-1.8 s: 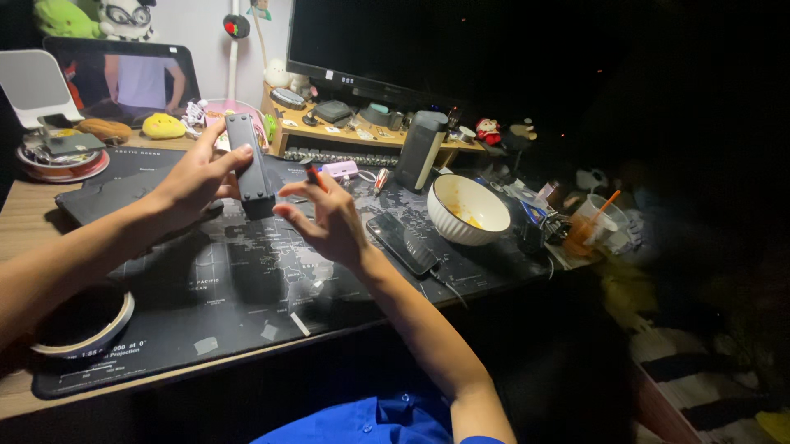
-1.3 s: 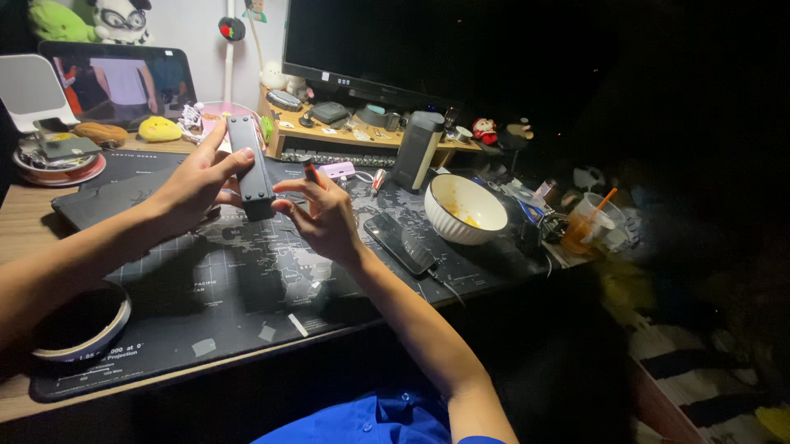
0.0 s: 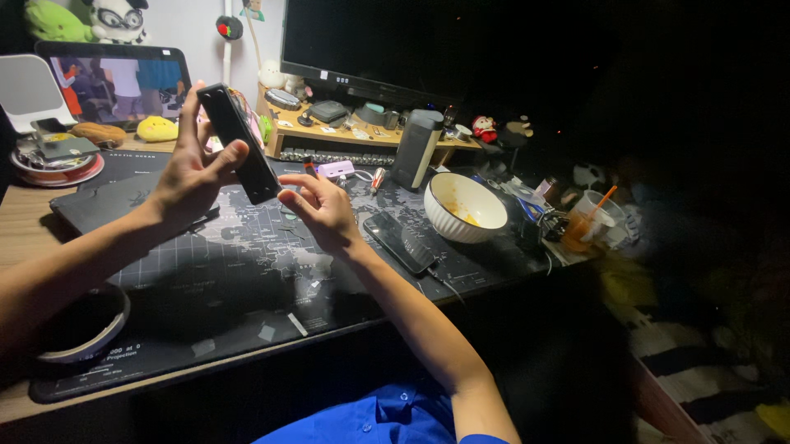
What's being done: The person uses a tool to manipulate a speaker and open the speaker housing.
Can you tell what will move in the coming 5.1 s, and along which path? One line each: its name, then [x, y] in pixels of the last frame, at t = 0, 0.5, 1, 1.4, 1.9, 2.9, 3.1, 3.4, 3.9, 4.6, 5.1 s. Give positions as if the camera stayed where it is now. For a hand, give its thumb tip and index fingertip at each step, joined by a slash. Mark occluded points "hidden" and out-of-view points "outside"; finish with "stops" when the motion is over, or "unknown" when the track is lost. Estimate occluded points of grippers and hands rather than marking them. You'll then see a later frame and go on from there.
black rectangular speaker: [239, 144] [248, 152] [258, 161] [269, 169] [242, 139] [248, 146] [249, 140] [243, 134] [237, 131] [236, 129] [270, 158]
orange and black screwdriver: [312, 171] [313, 173] [313, 175] [307, 177] [334, 177] [322, 177] [326, 170] [327, 171] [320, 176] [281, 199] [311, 190]
left hand: [244, 141]/[201, 82] [271, 201]/[223, 110] [274, 197]/[227, 110] [278, 212]/[250, 112] [232, 147]/[253, 135] [239, 160]/[261, 145] [244, 158]/[245, 112] [243, 155]/[248, 111] [231, 146]/[233, 114] [216, 132]/[238, 136] [262, 162]/[269, 131]
right hand: [280, 194]/[278, 181] [275, 197]/[273, 183] [288, 202]/[286, 194] [289, 215]/[291, 206] [334, 178]/[327, 136] [313, 182]/[366, 130] [318, 177]/[382, 126] [319, 176]/[351, 155] [314, 178]/[339, 173] [282, 207]/[261, 181] [307, 184]/[296, 151]

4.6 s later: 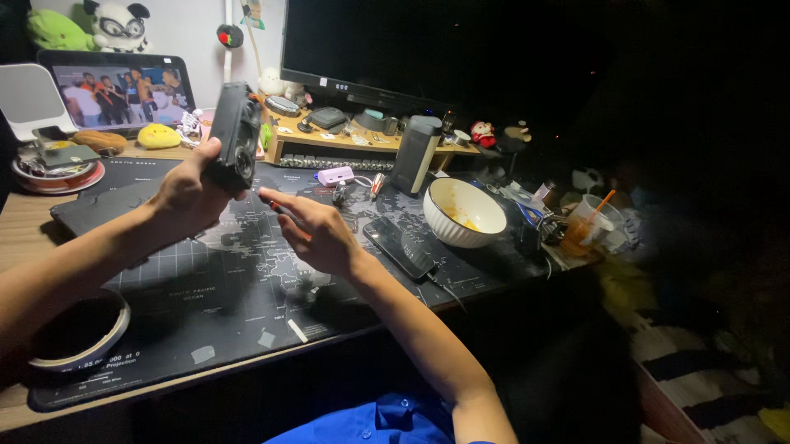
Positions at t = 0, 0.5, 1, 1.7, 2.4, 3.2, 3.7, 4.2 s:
black rectangular speaker: [235, 137] [269, 166] [236, 183] [250, 202] [252, 207] [253, 208] [252, 207] [246, 223]
orange and black screwdriver: [279, 207] [310, 198] [316, 208] [326, 187] [326, 192] [326, 191] [325, 195] [321, 210]
left hand: [214, 140]/[237, 144] [260, 171]/[267, 139] [277, 217]/[269, 163] [264, 215]/[278, 178] [263, 214]/[278, 180] [259, 204]/[279, 182] [257, 203]/[280, 180] [243, 207]/[280, 211]
right hand: [281, 215]/[259, 189] [305, 192]/[294, 159] [307, 178]/[295, 159] [317, 188]/[310, 178] [321, 193]/[314, 187] [320, 189]/[314, 184] [307, 195]/[305, 183] [308, 217]/[304, 207]

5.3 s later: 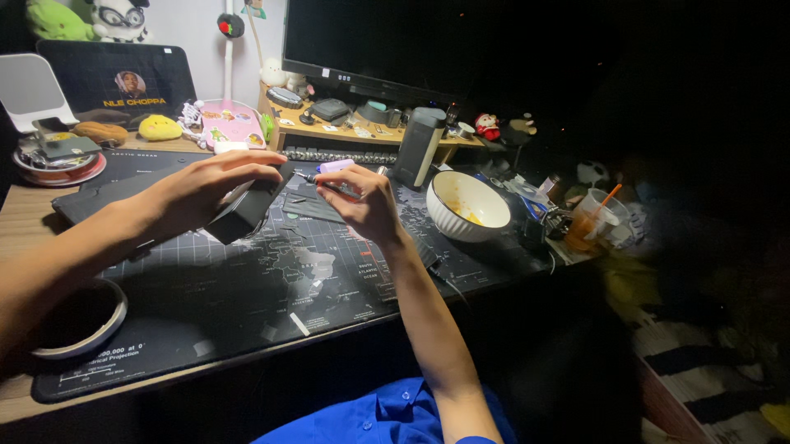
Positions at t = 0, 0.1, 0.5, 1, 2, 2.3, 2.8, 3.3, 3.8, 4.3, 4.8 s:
black rectangular speaker: [251, 203] [250, 204] [249, 200] [245, 219] [246, 203] [247, 203] [250, 220] [251, 228] [252, 205] [253, 205] [258, 228]
orange and black screwdriver: [330, 185] [329, 185] [329, 187] [326, 198] [324, 188] [324, 187] [325, 198] [323, 200] [335, 180] [328, 189] [319, 217]
left hand: [247, 187]/[277, 186] [246, 188]/[277, 183] [249, 220]/[274, 180] [251, 206]/[284, 193] [233, 217]/[272, 185] [238, 211]/[274, 184] [260, 205]/[282, 205] [260, 217]/[285, 213] [263, 213]/[282, 184] [263, 217]/[282, 185] [273, 237]/[296, 224]
right hand: [318, 192]/[316, 179] [318, 189]/[317, 179] [314, 190]/[314, 175] [315, 204]/[309, 194] [312, 196]/[310, 181] [310, 194]/[309, 180] [312, 204]/[308, 195] [314, 209]/[314, 204] [330, 192]/[322, 176] [316, 195]/[310, 184] [319, 227]/[314, 218]

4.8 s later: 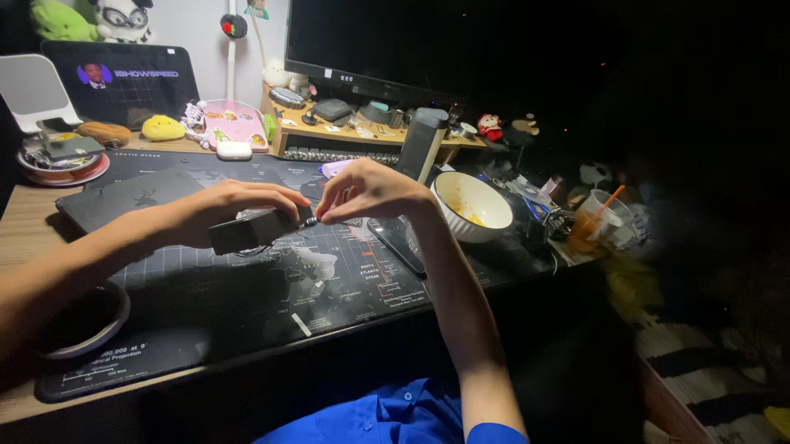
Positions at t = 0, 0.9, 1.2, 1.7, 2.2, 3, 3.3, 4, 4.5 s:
black rectangular speaker: [259, 228] [255, 174] [260, 174] [266, 176] [274, 177] [274, 180] [270, 178] stops
orange and black screwdriver: [321, 217] [310, 147] [306, 157] [306, 158] [317, 156] [311, 160] [311, 159] [303, 169] [303, 175]
left hand: [274, 238]/[298, 224] [240, 201]/[246, 189] [263, 209]/[256, 200] [278, 214]/[277, 185] [265, 211]/[266, 180] [275, 208]/[274, 189] [277, 205]/[275, 184] [268, 204]/[266, 171] [269, 212]/[268, 176]
right hand: [321, 227]/[316, 219] [289, 204]/[286, 161] [288, 208]/[289, 172] [295, 209]/[295, 178] [306, 205]/[306, 176] [298, 212]/[301, 180] [296, 212]/[299, 178] [289, 213]/[294, 183] [293, 211]/[293, 184]

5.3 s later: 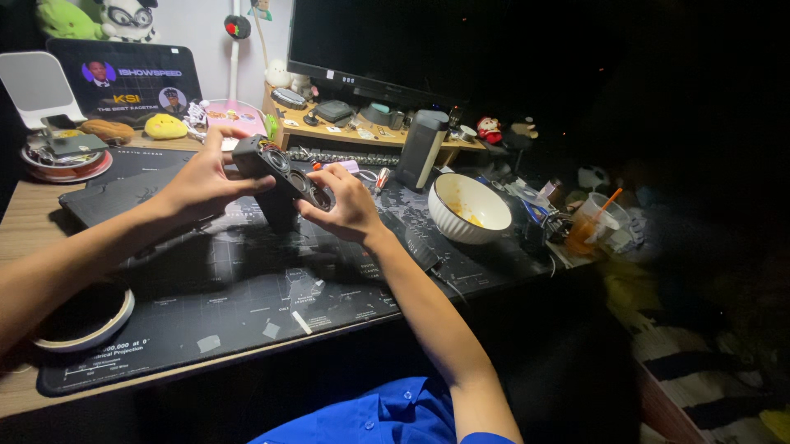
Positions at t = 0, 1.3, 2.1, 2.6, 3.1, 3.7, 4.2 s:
black rectangular speaker: [279, 180] [292, 172] [295, 182] [293, 188] [291, 195] stops
orange and black screwdriver: [316, 166] [362, 157] [354, 160] [350, 167] [338, 162] [334, 153] [331, 153]
left hand: [269, 181]/[243, 133] [268, 205]/[271, 146] [266, 222]/[268, 171] [271, 218]/[273, 168] [263, 183]/[272, 180] [253, 178]/[281, 175] [265, 177]/[284, 169]
right hand: [299, 207]/[307, 182] [322, 193]/[343, 158] [305, 219]/[328, 159] [302, 223]/[324, 168] [312, 185]/[308, 169] [304, 194]/[308, 167] [306, 192]/[307, 166]

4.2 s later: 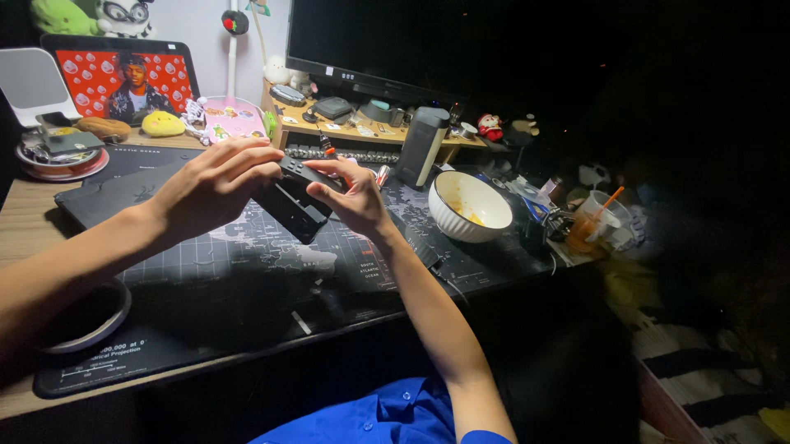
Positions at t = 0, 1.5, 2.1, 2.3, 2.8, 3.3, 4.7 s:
black rectangular speaker: [293, 196] [287, 197] [285, 197] [283, 199] [280, 197] [277, 196] [286, 182]
orange and black screwdriver: [330, 150] [329, 157] [321, 165] [321, 165] [325, 162] [322, 164] [336, 155]
left hand: [263, 174]/[282, 167] [254, 206]/[271, 172] [264, 210]/[274, 171] [265, 213]/[274, 175] [253, 214]/[276, 175] [259, 219]/[277, 179] [272, 206]/[276, 163]
right hand: [305, 189]/[305, 164] [296, 180]/[299, 174] [307, 185]/[313, 188] [309, 191]/[305, 186] [305, 186]/[301, 179] [313, 190]/[305, 185] [304, 210]/[310, 171]

